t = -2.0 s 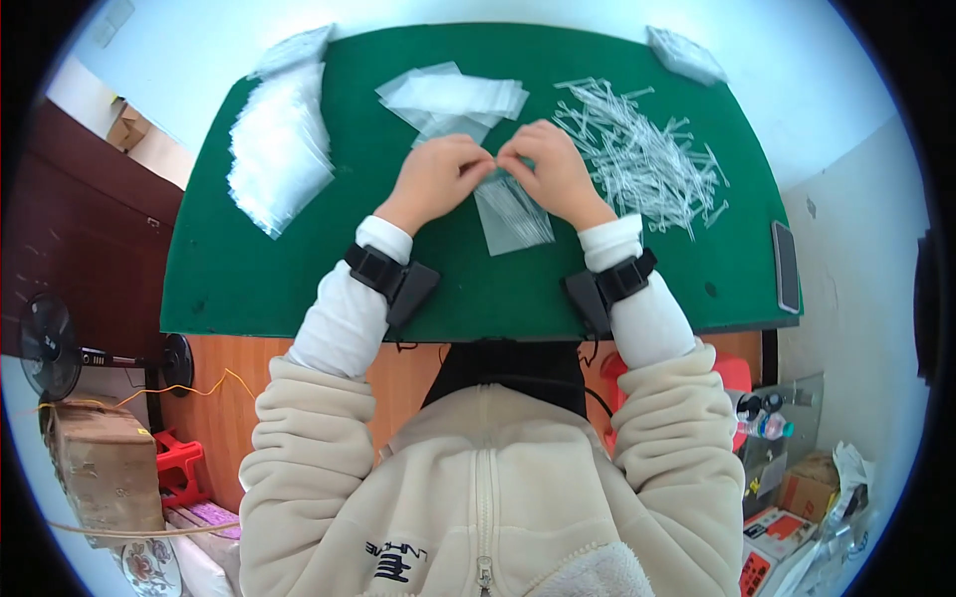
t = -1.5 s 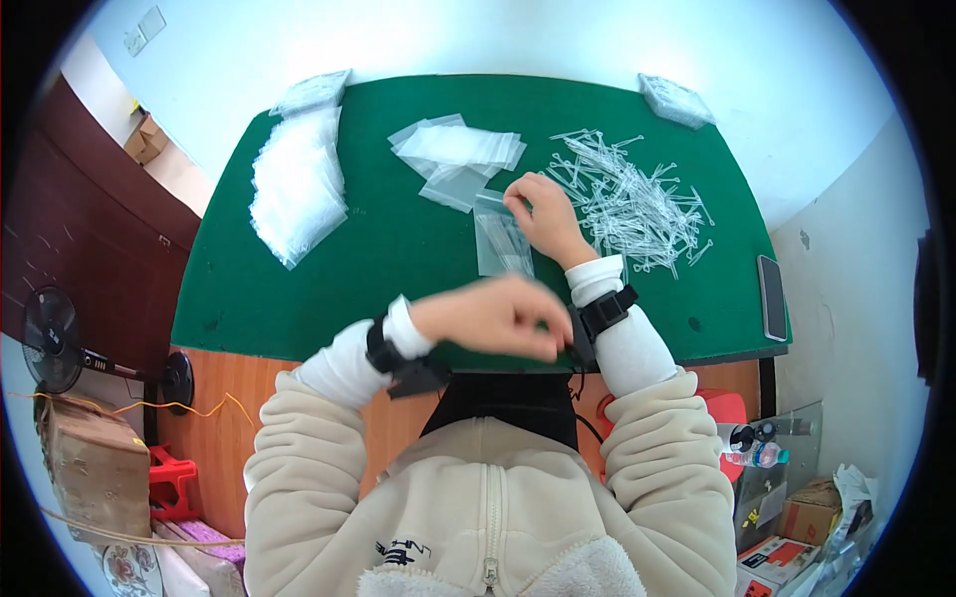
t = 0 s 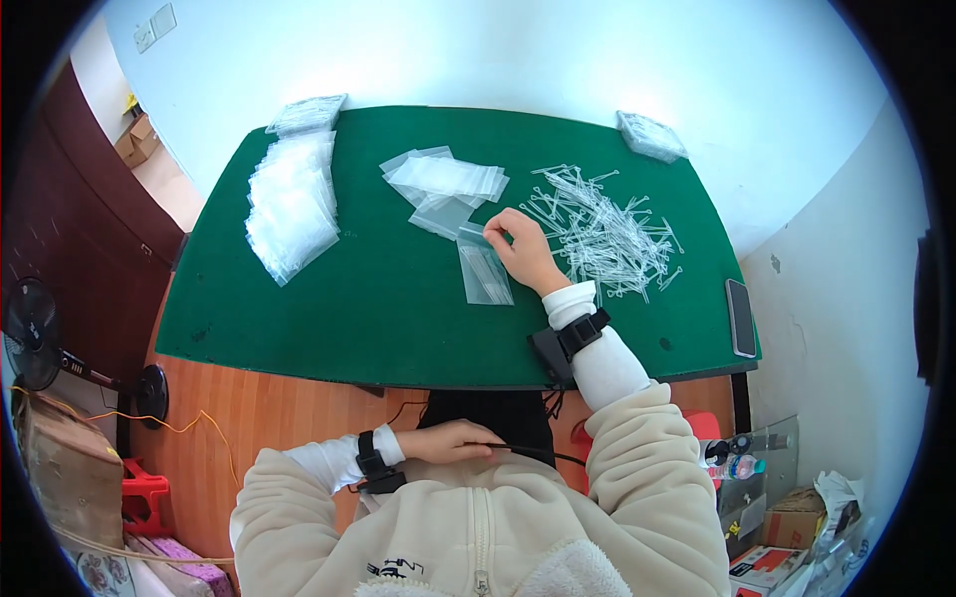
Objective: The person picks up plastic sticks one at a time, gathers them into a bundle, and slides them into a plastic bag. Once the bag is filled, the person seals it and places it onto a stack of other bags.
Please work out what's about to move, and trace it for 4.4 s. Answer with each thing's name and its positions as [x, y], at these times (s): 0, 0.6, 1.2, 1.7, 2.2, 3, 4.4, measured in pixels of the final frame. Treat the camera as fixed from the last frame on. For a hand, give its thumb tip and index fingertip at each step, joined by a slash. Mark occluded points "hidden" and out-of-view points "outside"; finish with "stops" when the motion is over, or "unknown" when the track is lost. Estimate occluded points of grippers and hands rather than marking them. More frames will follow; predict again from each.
left hand: [489, 457]/[509, 445] [565, 505]/[574, 505] [512, 453]/[538, 451] [471, 218]/[469, 212] [469, 235]/[462, 241] [461, 236]/[455, 235] [465, 233]/[468, 229]
right hand: [489, 232]/[492, 232] [489, 233]/[492, 233] [490, 236]/[492, 236] [489, 237]/[490, 237] [489, 236]/[493, 235] [499, 229]/[502, 228] [510, 210]/[508, 221]

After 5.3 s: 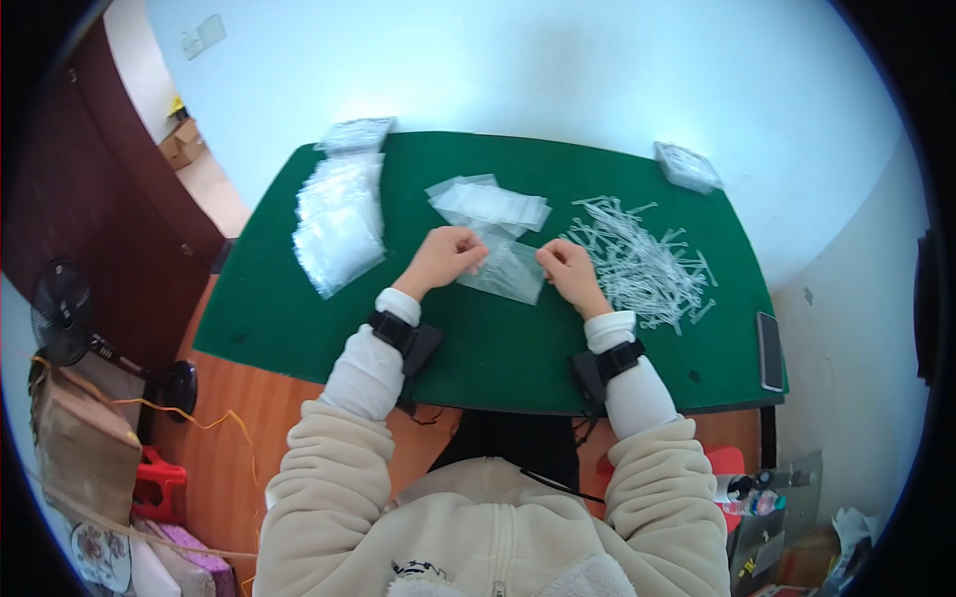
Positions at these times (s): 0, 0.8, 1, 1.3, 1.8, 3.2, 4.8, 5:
clear zip bag filled with plastic sticks: [505, 269] [349, 253] [349, 250] [344, 240] [346, 231] [344, 275] [340, 258] [336, 263]
long stack of filled clear bags: [339, 219] [339, 219] [346, 209] [345, 204] [349, 196] [350, 207] [348, 202] [343, 210]
left hand: [484, 250]/[477, 256] [335, 263]/[308, 241] [361, 276]/[340, 214] [343, 270]/[342, 198] [336, 265]/[345, 192] [348, 306]/[348, 244] [360, 230]/[342, 196] [407, 226]/[391, 184]
right hand: [537, 254]/[540, 263] [531, 257]/[538, 267] [532, 259]/[538, 268] [529, 259]/[537, 269] [548, 251]/[557, 252] [565, 257]/[599, 233] [584, 249]/[591, 241] [589, 243]/[588, 240]

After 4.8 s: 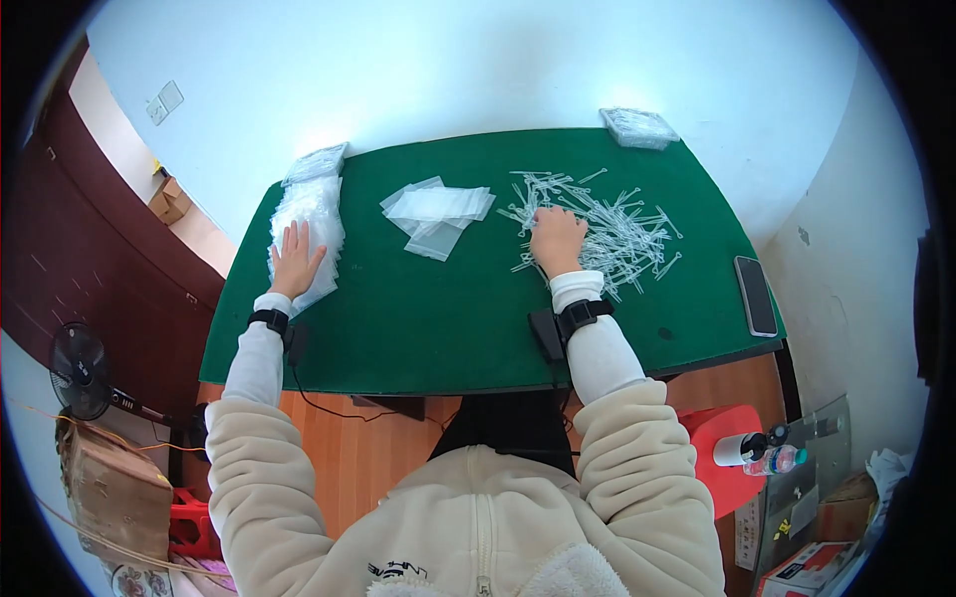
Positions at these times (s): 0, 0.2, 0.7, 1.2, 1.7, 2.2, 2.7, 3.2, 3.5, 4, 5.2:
bundle of clear plastic sticks: hidden hidden [521, 205] [485, 231] [481, 245] [432, 223] [437, 223] [475, 247] [477, 249] [476, 244] [457, 243]
left hand: [325, 252]/[306, 224] [361, 240]/[340, 205] [469, 238]/[472, 215] [472, 244]/[475, 217] [468, 253]/[475, 247] [432, 220]/[439, 223] [433, 223]/[444, 224] [472, 242]/[488, 250] [476, 244]/[492, 255] [471, 241]/[486, 249] [456, 233]/[467, 233]
right hand: [535, 227]/[541, 218] [537, 221]/[536, 218] [526, 213]/[524, 210] [485, 243]/[486, 240] [488, 241]/[486, 237] [516, 259]/[524, 255] [494, 255]/[500, 254] [485, 245]/[483, 238] [485, 242]/[486, 230] [494, 234]/[491, 224] [486, 250]/[486, 246]

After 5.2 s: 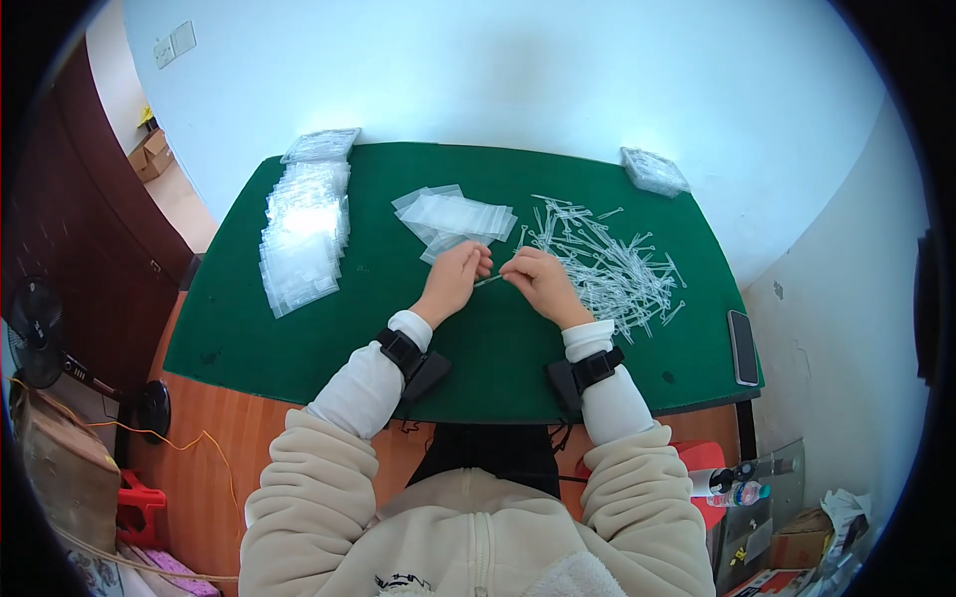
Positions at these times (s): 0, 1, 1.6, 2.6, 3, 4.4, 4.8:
bundle of clear plastic sticks: [476, 261] [495, 284] [456, 242] [468, 258] [477, 272] [470, 260] [445, 241]
left hand: [479, 251]/[488, 252] [503, 267]/[514, 280] [457, 235]/[472, 238] [471, 244]/[486, 252] [481, 251]/[496, 260] [468, 246]/[485, 248] [448, 232]/[459, 238]
right hand: [509, 275]/[510, 270] [511, 269]/[510, 252] [558, 256]/[555, 249] [526, 254]/[526, 256] [526, 255]/[528, 254] [484, 287]/[481, 277] [538, 254]/[540, 248]

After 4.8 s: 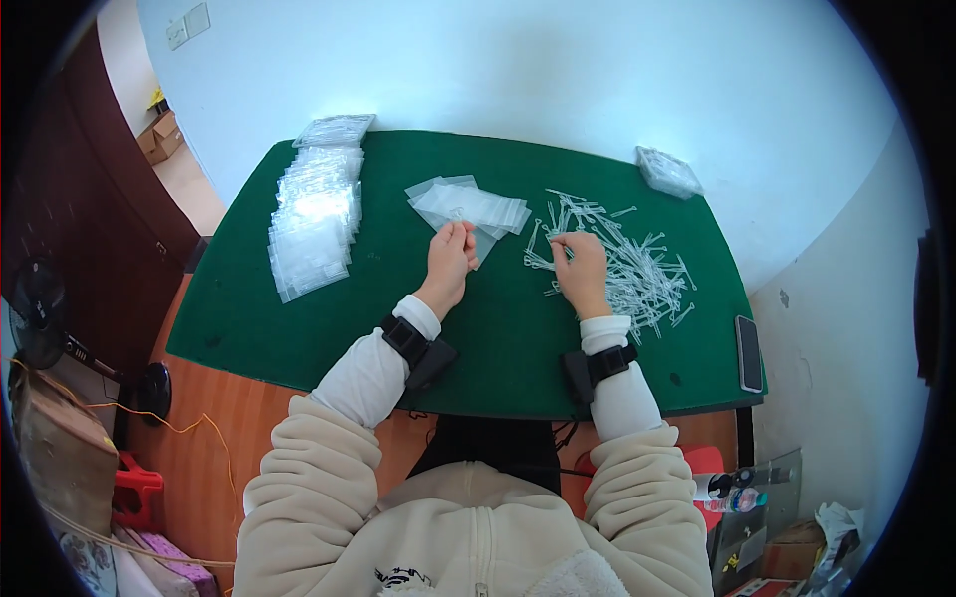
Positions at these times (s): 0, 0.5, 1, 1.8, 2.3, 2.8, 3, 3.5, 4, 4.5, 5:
bundle of clear plastic sticks: [457, 233] [481, 243] [485, 243] [505, 268] [510, 270] [509, 271] [508, 262] [475, 242] [480, 242] [498, 260] [510, 268]
left hand: [461, 224]/[472, 230] [482, 236]/[494, 242] [487, 239]/[499, 244] [511, 258]/[524, 267] [514, 262]/[526, 274] [514, 264]/[525, 274] [511, 260]/[522, 270] [480, 237]/[492, 242] [484, 238]/[498, 244] [498, 253]/[507, 265] [513, 262]/[522, 275]
right hand: [550, 250]/[552, 244] [547, 266]/[550, 265] [546, 256]/[547, 258] [525, 256]/[525, 243] [524, 257]/[525, 247] [524, 259]/[524, 250] [534, 252]/[533, 244] [550, 266]/[551, 268] [544, 261]/[548, 262] [515, 273]/[519, 267] [527, 257]/[534, 238]

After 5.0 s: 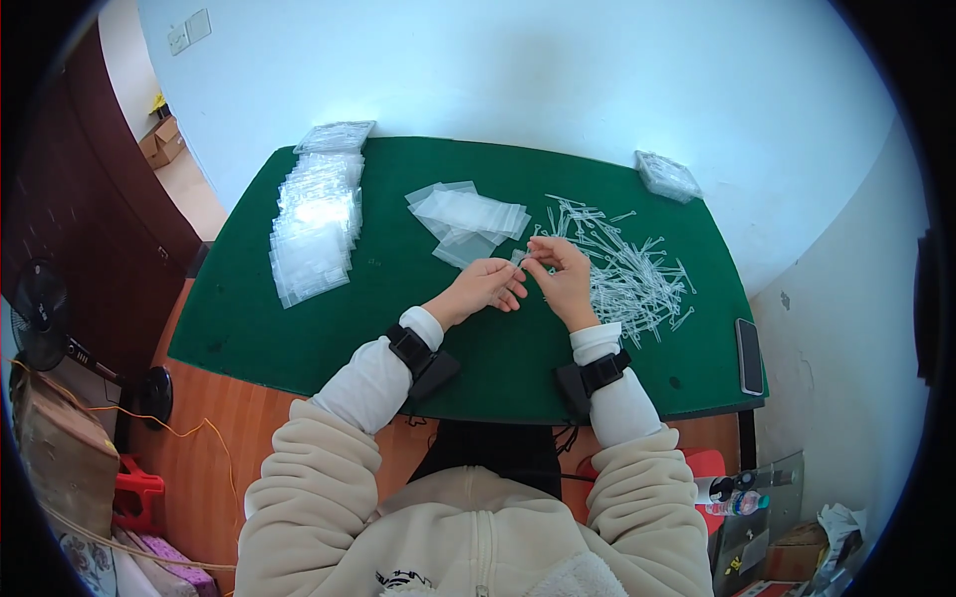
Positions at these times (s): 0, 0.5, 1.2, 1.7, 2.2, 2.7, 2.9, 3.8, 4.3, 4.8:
bundle of clear plastic sticks: [509, 273] [515, 272] [516, 272] [508, 267] [493, 263] [496, 265] [501, 267] [513, 277] stops
left hand: [512, 267]/[522, 280] [517, 276]/[523, 279] [518, 274]/[528, 283] [511, 261]/[522, 270] [494, 252]/[504, 259] [499, 255]/[509, 264] [504, 260]/[513, 269] [519, 272]/[528, 280] stops
right hand: [527, 262]/[533, 243] [523, 267]/[526, 246] [521, 265]/[528, 242] [539, 255]/[543, 242] [541, 270]/[544, 272] [531, 259]/[532, 256] [530, 257]/[526, 249] stops

